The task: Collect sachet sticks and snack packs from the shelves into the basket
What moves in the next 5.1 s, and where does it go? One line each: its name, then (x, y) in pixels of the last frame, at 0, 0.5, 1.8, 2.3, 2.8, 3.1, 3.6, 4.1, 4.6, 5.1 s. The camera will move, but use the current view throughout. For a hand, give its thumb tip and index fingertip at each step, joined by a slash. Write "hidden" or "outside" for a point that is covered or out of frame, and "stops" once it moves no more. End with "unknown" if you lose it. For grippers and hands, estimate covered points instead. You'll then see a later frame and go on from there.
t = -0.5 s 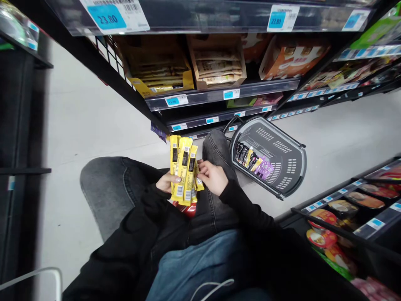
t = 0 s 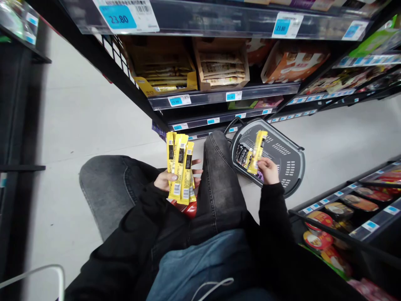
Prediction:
yellow sachet stick: (257, 151) (254, 159) hidden (255, 167) (255, 167) (255, 167) hidden hidden hidden hidden
yellow sachet stick: hidden hidden hidden (190, 162) (194, 163) (194, 163) (260, 146) (251, 161) stops
yellow sachet stick: hidden hidden hidden hidden hidden hidden (182, 167) (184, 166) (190, 168) (273, 151)
left hand: (178, 178)/(197, 160) (181, 179)/(199, 164) (180, 179)/(193, 172) (189, 175)/(195, 168) (194, 172)/(196, 166) (194, 171)/(196, 166) (184, 169)/(187, 159) (186, 169)/(190, 159) (191, 170)/(194, 160) (187, 168)/(188, 155)

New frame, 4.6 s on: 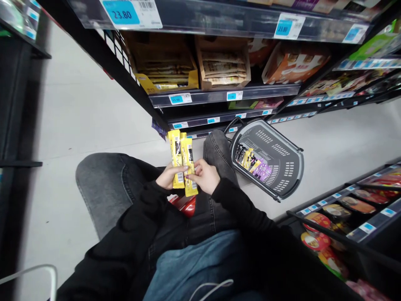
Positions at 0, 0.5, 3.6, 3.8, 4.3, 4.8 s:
bunch of yellow sachet sticks: (178, 161) (178, 161) (203, 125) (245, 141) (245, 149) (249, 149)
yellow sachet stick: (189, 166) (272, 151) (256, 152) (266, 136) hidden hidden
yellow sachet stick: hidden hidden hidden hidden (270, 146) (262, 156)
left hand: (190, 169)/(193, 159) (186, 167)/(187, 154) (215, 137)/(210, 132) (258, 142)/(251, 144) (253, 153)/(250, 151) (256, 155)/(251, 151)
right hand: (185, 176)/(192, 170) (265, 155)/(270, 156) (259, 150)/(258, 152) (251, 152)/(253, 148) (260, 161)/(262, 160) (265, 158)/(267, 161)

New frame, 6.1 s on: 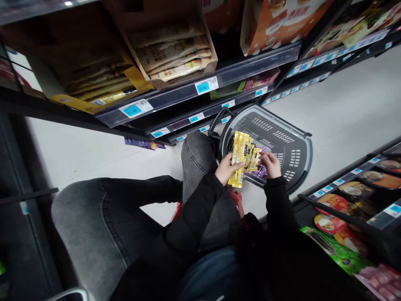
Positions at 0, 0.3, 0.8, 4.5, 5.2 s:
bunch of yellow sachet sticks: (238, 159) (240, 160) (235, 155) (142, 205) (137, 203)
yellow sachet stick: hidden hidden hidden (148, 202) (172, 177)
right hand: (261, 154)/(261, 156) (252, 158)/(256, 161) (264, 154)/(271, 156) (145, 197)/(127, 179) (161, 170)/(165, 165)

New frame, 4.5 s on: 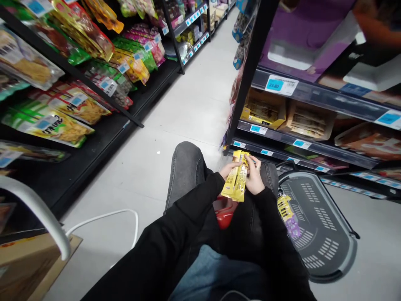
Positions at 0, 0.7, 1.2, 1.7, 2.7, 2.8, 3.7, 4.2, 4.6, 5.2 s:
bunch of yellow sachet sticks: (236, 176) (231, 172) (231, 171) (235, 173) (236, 175) (236, 175) (238, 182) (236, 169) (220, 166) (243, 172)
yellow sachet stick: (241, 176) (256, 174) (253, 174) (246, 174) (249, 172) (250, 172) (268, 168) (251, 175) (261, 180) (287, 164)
right hand: (242, 173)/(244, 156) (257, 165)/(255, 164) (256, 168)/(253, 165) (240, 171)/(245, 164) unknown

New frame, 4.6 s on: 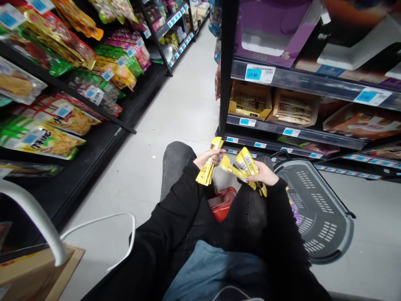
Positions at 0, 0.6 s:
bunch of yellow sachet sticks: (210, 161) (232, 164)
yellow sachet stick: (251, 170) (275, 151)
left hand: (225, 151)/(226, 153) (238, 169)/(236, 159)
right hand: (244, 179)/(241, 166) (277, 139)/(274, 143)

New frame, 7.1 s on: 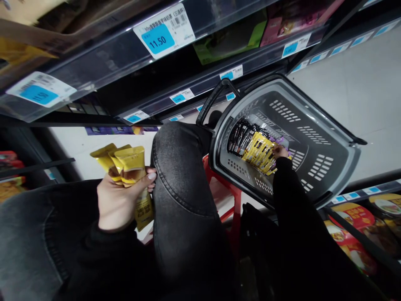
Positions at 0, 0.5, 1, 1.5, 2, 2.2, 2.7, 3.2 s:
bunch of yellow sachet sticks: (133, 182) (134, 181) (124, 189) outside (57, 266) (58, 250) (18, 283) outside
yellow sachet stick: hidden hidden hidden hidden (50, 259) outside (31, 297) (49, 270)
left hand: (156, 175)/(146, 167) (158, 175)/(148, 168) (143, 178)/(142, 178) unknown

